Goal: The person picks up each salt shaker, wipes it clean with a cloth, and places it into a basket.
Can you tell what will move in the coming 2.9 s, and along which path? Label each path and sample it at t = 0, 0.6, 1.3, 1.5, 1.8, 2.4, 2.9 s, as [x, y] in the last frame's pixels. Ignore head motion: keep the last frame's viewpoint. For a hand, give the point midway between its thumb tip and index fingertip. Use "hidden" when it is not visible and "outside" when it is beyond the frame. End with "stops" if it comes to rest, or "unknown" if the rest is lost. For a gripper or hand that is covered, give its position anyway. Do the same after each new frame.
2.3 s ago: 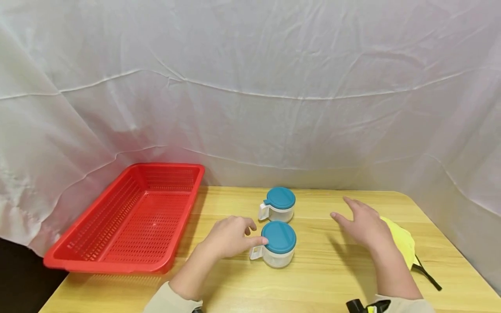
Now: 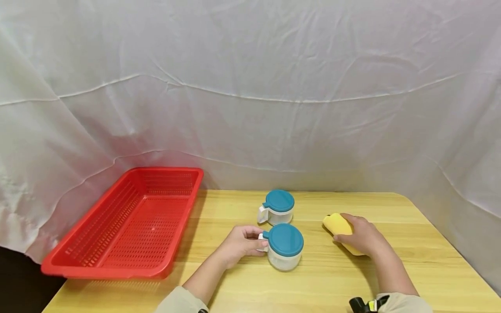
glass salt shaker with teal lid: [285, 247] [285, 247] [285, 245] [286, 245] [285, 244] [279, 228] [274, 215]
yellow cloth with black trim: [341, 231] [339, 230] [339, 229] [339, 230] [339, 230] [336, 229] [326, 232]
left hand: [270, 240] [271, 237] [271, 236] [271, 235] [269, 232] [263, 219] [255, 208]
right hand: [338, 225] [338, 224] [338, 225] [338, 224] [338, 224] [333, 225] [319, 227]

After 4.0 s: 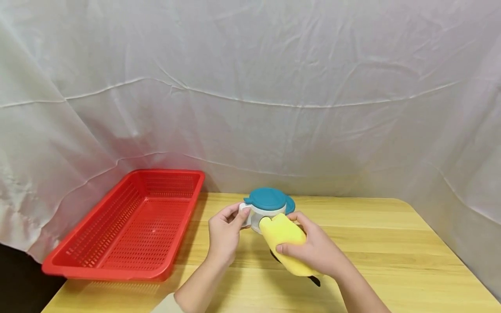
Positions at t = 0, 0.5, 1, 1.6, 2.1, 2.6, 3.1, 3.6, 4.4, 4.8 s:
yellow cloth with black trim: [287, 243] [287, 237] [287, 230] [279, 222] [276, 229] [267, 237] [263, 241] [264, 241] [260, 248] [268, 242]
left hand: [249, 206] [246, 204] [243, 203] [242, 201] [245, 203] [251, 206] [254, 209] [258, 211] [252, 206] [251, 205]
right hand: [280, 235] [285, 220] [289, 219] [283, 223] [279, 230] [270, 233] [267, 241] [268, 239] [264, 248] [272, 239]

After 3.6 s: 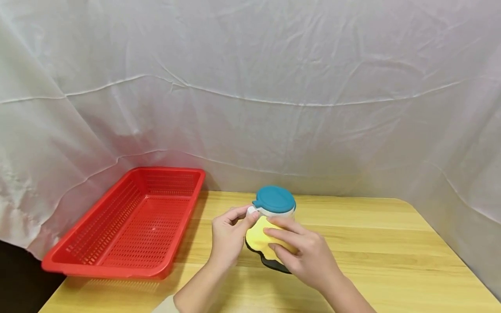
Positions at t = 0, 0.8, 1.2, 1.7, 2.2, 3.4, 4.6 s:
glass salt shaker with teal lid: [275, 205] [270, 204] [269, 203] [269, 203] [271, 205] [273, 206] [263, 208]
yellow cloth with black trim: [265, 240] [261, 247] [268, 241] [275, 233] [266, 240] [265, 241] [297, 229]
left hand: [259, 210] [252, 205] [251, 204] [253, 205] [253, 205] [254, 207] [243, 198]
right hand: [268, 238] [264, 247] [272, 238] [279, 230] [268, 236] [269, 237] [297, 221]

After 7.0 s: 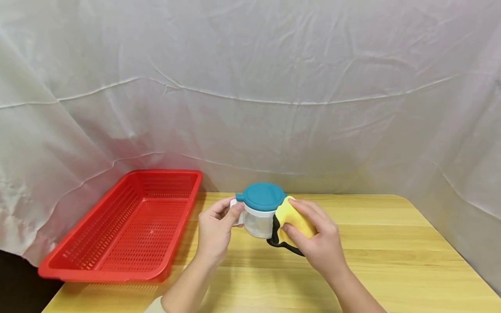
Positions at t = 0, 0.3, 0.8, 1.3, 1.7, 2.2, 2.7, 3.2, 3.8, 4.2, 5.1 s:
yellow cloth with black trim: [292, 222] [274, 226] [292, 218] [293, 222] [293, 222] [295, 221] [291, 221] [293, 223] [301, 219] [298, 218] [269, 233]
left hand: [244, 202] [235, 196] [239, 199] [245, 202] [238, 198] [236, 198] [235, 197] [239, 199] [247, 206] [243, 203] [239, 200]
right hand: [287, 216] [273, 226] [289, 214] [289, 212] [286, 210] [289, 213] [289, 217] [291, 218] [298, 211] [298, 213] [262, 237]

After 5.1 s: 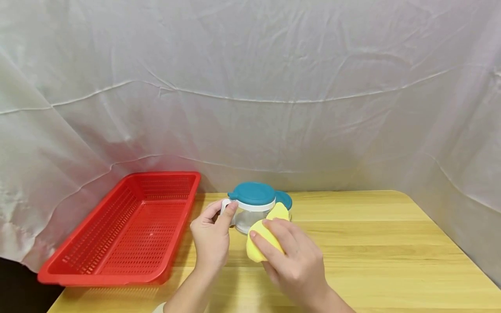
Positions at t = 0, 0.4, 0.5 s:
yellow cloth with black trim: [266, 233] [278, 228] [279, 229]
right hand: [259, 237] [276, 227] [276, 227]

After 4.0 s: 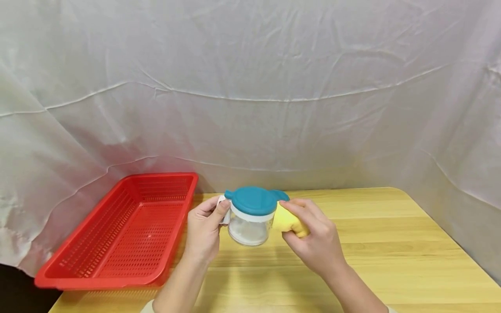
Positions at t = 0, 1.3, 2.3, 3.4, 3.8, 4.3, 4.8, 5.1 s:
glass salt shaker with teal lid: [252, 216] [257, 227] [262, 230] [269, 248] [254, 226] [246, 224] [254, 232] [250, 231]
yellow cloth with black trim: [287, 221] [286, 226] [295, 221] [302, 217] [299, 219] [288, 231] [294, 226] [289, 233]
left hand: [230, 199] [250, 212] [250, 212] [254, 220] [234, 204] [228, 202] [240, 209] [238, 206]
right hand: [286, 217] [285, 225] [293, 220] [298, 213] [293, 212] [281, 229] [283, 223] [278, 231]

